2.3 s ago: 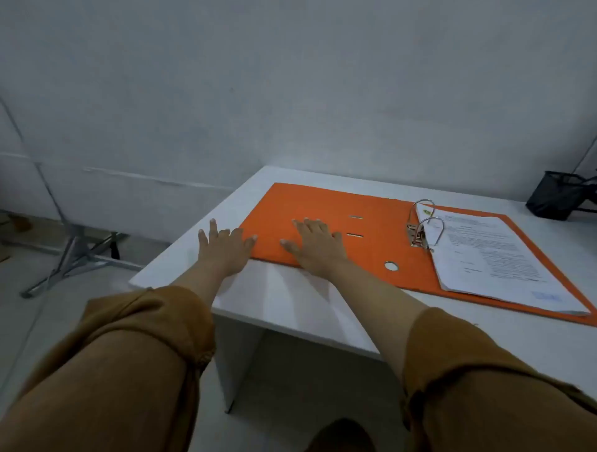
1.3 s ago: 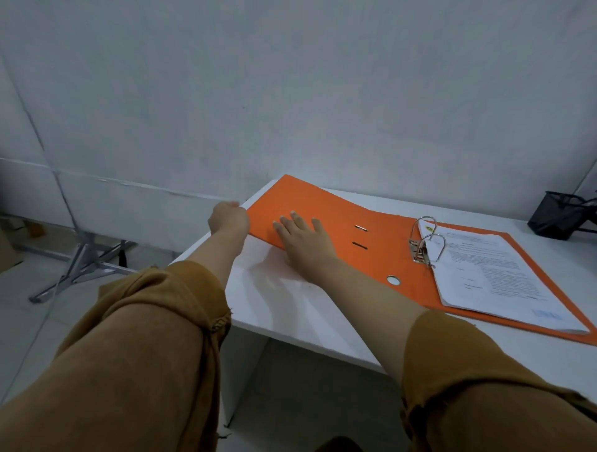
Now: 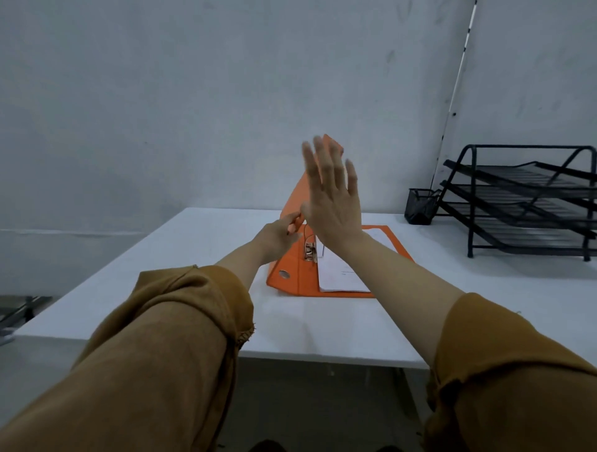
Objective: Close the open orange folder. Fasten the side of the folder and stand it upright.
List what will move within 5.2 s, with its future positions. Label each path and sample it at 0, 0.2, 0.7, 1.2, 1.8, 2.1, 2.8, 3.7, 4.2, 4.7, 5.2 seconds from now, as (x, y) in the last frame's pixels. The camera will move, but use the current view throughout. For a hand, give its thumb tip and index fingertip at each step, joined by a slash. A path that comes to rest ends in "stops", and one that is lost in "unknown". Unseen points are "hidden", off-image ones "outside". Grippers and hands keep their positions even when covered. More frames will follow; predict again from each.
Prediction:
orange lever arch folder: (317, 247) (325, 238) (351, 236) (356, 245) (355, 247) (353, 252) (354, 252) (316, 245) (317, 245) (315, 244) (315, 237)
left hand: (300, 230)/(299, 212) (301, 243)/(303, 235) (314, 258)/(309, 241) (312, 252)/(306, 243) (320, 253)/(311, 239) (321, 257)/(314, 243) (290, 250)/(308, 236) (310, 256)/(303, 234) (309, 255)/(304, 233) (282, 240)/(262, 235) (273, 221)/(262, 207)
right hand: (319, 200)/(310, 147) (306, 217)/(302, 198) (326, 252)/(319, 233) (331, 258)/(329, 245) (325, 253)/(334, 242) (326, 254)/(336, 251) (288, 259)/(296, 258) (323, 268)/(323, 238) (331, 260)/(325, 234) (313, 268)/(323, 234) (319, 244)/(327, 226)

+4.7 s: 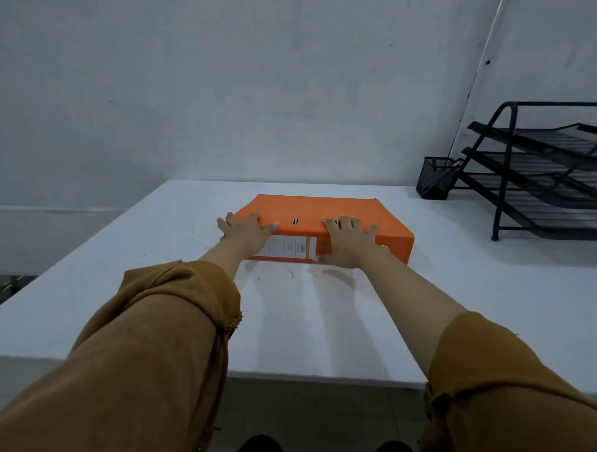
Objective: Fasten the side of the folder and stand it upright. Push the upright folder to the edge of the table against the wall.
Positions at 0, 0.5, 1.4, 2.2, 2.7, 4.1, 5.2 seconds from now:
orange lever arch folder: (315, 226) (316, 219) (352, 173) (356, 171) (324, 166) (119, 169) (115, 140)
left hand: (276, 224)/(253, 217) (264, 202)/(250, 184) (395, 76)/(409, 35) (358, 169)/(340, 151) (316, 167)/(304, 150) (107, 203)/(97, 179) (98, 170)/(92, 152)
right hand: (312, 257)/(325, 215) (320, 230)/(330, 206) (355, 181)/(365, 171) (365, 176)/(368, 167) (329, 175)/(333, 164) (121, 195)/(148, 172) (115, 166)/(138, 149)

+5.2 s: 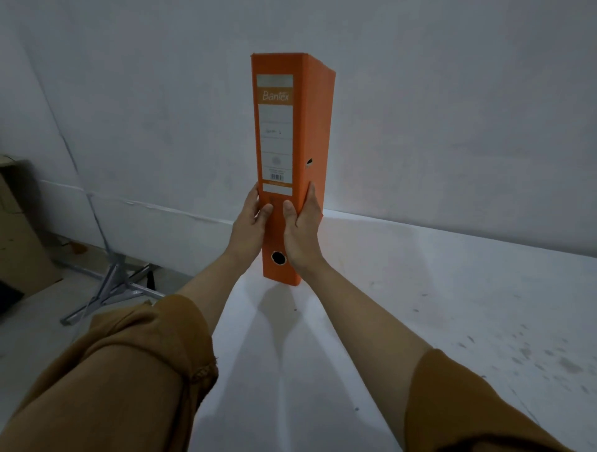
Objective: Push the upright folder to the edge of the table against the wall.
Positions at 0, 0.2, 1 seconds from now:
left hand: (270, 200)/(265, 178) (272, 195)/(266, 175) (281, 185)/(274, 171)

